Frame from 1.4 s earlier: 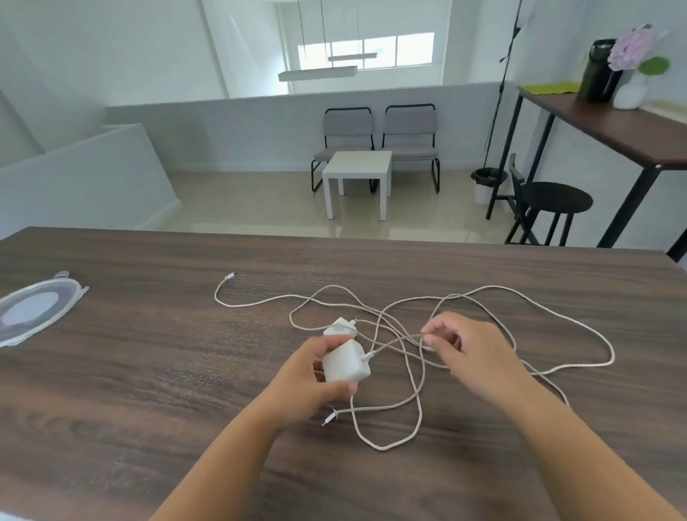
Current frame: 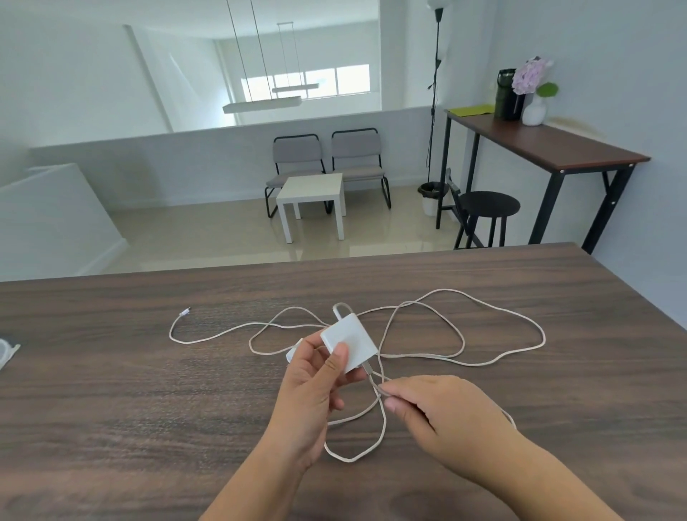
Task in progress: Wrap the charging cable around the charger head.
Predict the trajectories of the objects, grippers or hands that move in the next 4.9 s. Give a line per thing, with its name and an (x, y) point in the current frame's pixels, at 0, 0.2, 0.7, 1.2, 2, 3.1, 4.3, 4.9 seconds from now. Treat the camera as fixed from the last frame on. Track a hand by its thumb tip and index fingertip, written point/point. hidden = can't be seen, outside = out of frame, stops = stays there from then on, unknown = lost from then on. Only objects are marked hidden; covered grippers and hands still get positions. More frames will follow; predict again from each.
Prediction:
large white charger with grey-white cable: (349, 342) (354, 344) (372, 379) (380, 381) (348, 324) (376, 376) (384, 379) (393, 369)
left hand: (346, 349)/(343, 338) (353, 351)/(347, 338) (380, 389)/(369, 361) (377, 389)/(376, 353) (343, 334)/(338, 319) (380, 383)/(374, 350) (384, 388)/(386, 350) (391, 374)/(390, 343)
right hand: (394, 399)/(376, 391) (393, 403)/(380, 397) (406, 378)/(418, 381) (390, 335)/(379, 340) (370, 390)/(343, 357) (387, 342)/(405, 335) (394, 336)/(393, 339) (388, 340)/(383, 350)

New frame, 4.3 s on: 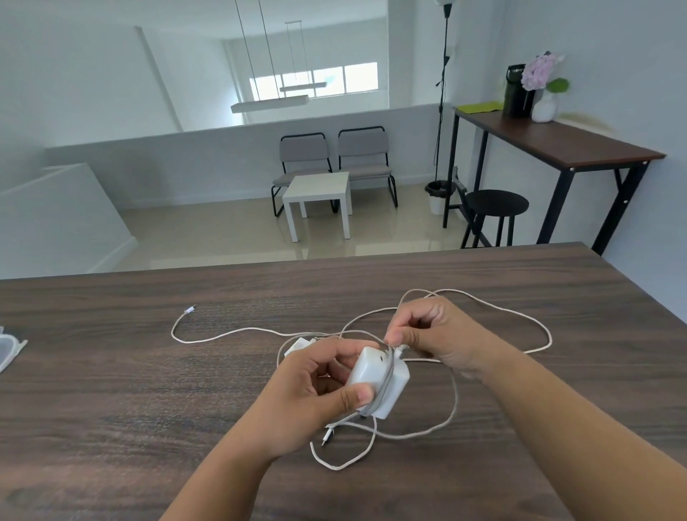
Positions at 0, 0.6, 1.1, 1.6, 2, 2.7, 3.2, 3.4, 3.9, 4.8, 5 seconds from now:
large white charger with grey-white cable: (378, 381) (389, 371) (366, 340) (348, 330) (358, 355) (368, 353) (331, 312) (330, 317) (352, 344) (365, 345) (368, 350)
small white charger with thin white cable: (299, 348) (299, 348) hidden hidden hidden (334, 384) (335, 381) (337, 383) (382, 407) stops
left hand: (375, 391)/(379, 352) (382, 377)/(383, 345) (366, 351)/(360, 322) (353, 336)/(338, 317) (362, 362)/(350, 330) (362, 358)/(357, 325) (320, 320)/(326, 301) (320, 322)/(320, 303) (342, 349)/(345, 322) (351, 350)/(369, 323) (354, 354)/(371, 327)
right hand: (386, 338)/(387, 341) (384, 342)/(378, 351) (362, 374)/(346, 378) (371, 386)/(364, 400) (394, 311)/(395, 327) (362, 324)/(356, 335) (369, 351)/(360, 358) (365, 356)/(367, 370) (351, 311)/(365, 313) (373, 304)/(375, 305) (378, 307)/(370, 309)

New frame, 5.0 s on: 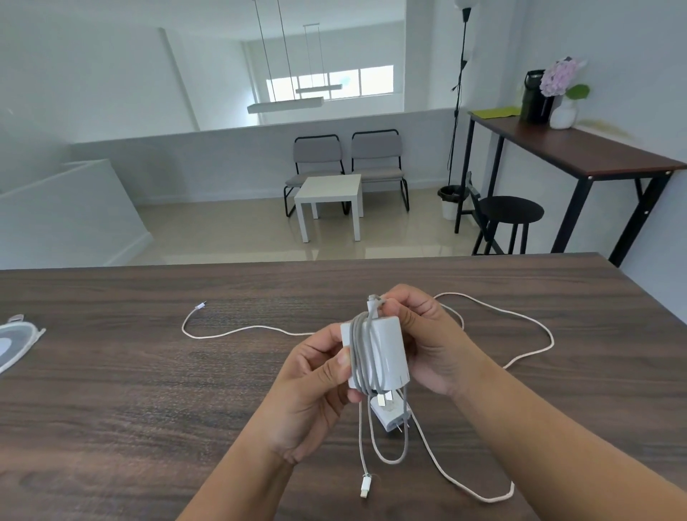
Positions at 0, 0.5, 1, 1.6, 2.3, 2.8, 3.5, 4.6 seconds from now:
large white charger with grey-white cable: (376, 353) (341, 315) (341, 330) (346, 344) (368, 377) (362, 375) (366, 382) (356, 378)
left hand: (362, 358)/(380, 331) (337, 322)/(338, 307) (338, 333)/(326, 315) (338, 349)/(343, 331) (362, 373)/(369, 346) (358, 363)/(378, 335) (375, 403)/(356, 364) (370, 385)/(372, 355)
right hand: (387, 311)/(379, 313) (365, 336)/(350, 334) (370, 350)/(369, 360) (365, 350)/(365, 356) (377, 360)/(381, 355) (371, 361)/(375, 352) (364, 330)/(358, 321) (377, 349)/(361, 348)

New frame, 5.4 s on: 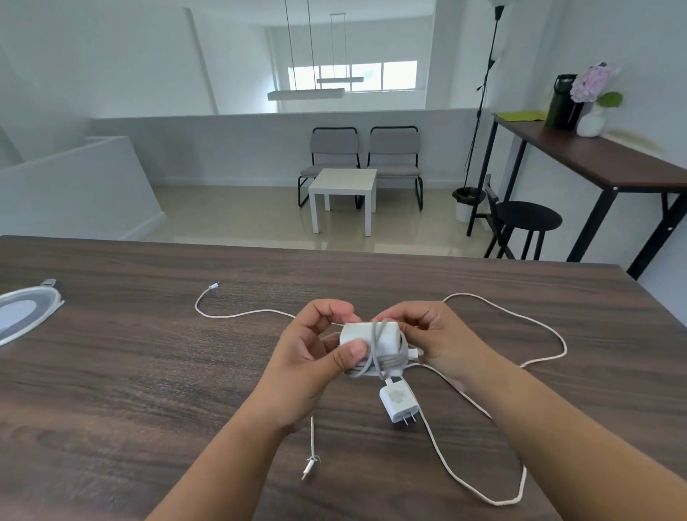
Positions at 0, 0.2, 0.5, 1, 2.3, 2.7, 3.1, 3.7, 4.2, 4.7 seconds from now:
large white charger with grey-white cable: (375, 348) (362, 325) (353, 329) (373, 354) (362, 336) (369, 342) (382, 351) (359, 317) (364, 338) (379, 357)
left hand: (370, 350)/(357, 316) (356, 318)/(347, 307) (353, 325)/(339, 309) (377, 355)/(374, 324) (367, 340)/(353, 315) (368, 338)/(362, 307) (377, 346)/(373, 310) (345, 312)/(345, 297) (356, 328)/(349, 316) (382, 353)/(373, 329)
right hand: (378, 328)/(371, 327) (377, 341)/(363, 348) (382, 358)/(377, 366) (383, 321)/(386, 327) (390, 339)/(391, 346) (384, 313)/(383, 319) (388, 310)/(386, 316) (371, 363)/(379, 379) (375, 367)/(374, 375) (386, 324)/(389, 325)

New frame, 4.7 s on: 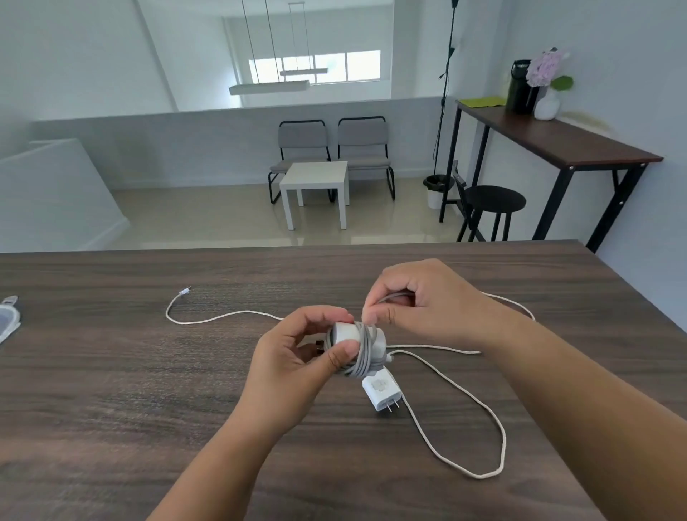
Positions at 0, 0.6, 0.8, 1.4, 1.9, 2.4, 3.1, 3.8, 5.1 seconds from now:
large white charger with grey-white cable: (357, 348) (347, 316) (333, 303) (359, 354) (363, 350) (369, 358) (368, 329) (363, 319) (333, 309)
left hand: (360, 344)/(349, 321) (329, 305)/(312, 305) (309, 298)/(295, 303) (356, 349)/(341, 337) (351, 339)/(341, 323) (356, 350)/(354, 330) (347, 320)/(346, 317) (361, 338)/(357, 304) (329, 312)/(335, 299)
right hand: (362, 315)/(366, 316) (356, 332)/(347, 333) (351, 364)/(341, 363) (369, 318)/(369, 326) (362, 316)/(357, 323) (369, 334)/(363, 339) (363, 366)/(358, 322) (361, 342)/(356, 326) (387, 316)/(372, 308)

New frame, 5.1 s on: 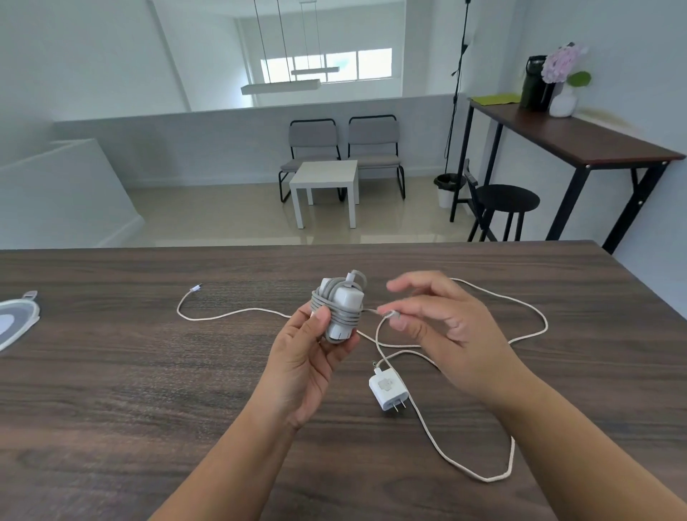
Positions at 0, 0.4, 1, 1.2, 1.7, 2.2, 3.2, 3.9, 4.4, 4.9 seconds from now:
large white charger with grey-white cable: (339, 307) (347, 314) (351, 314) (353, 315) (357, 323) (361, 327) (358, 331) (364, 339) (363, 330) (366, 327)
left hand: (335, 310)/(342, 298) (352, 329)/(339, 303) (354, 335)/(343, 295) (357, 337)/(347, 295) (363, 342)/(355, 297) (367, 347)/(360, 302) (365, 352)/(358, 305) (366, 351)/(365, 310) (364, 344)/(359, 304) (368, 348)/(357, 297)
right hand: (394, 315)/(379, 307) (385, 308)/(381, 302) (399, 305)/(395, 309) (402, 305)/(394, 307) (394, 332)/(387, 320) (394, 340)/(395, 326) (387, 343)/(386, 323) (392, 351)/(402, 338) (394, 338)/(401, 323) (395, 341)/(400, 339)

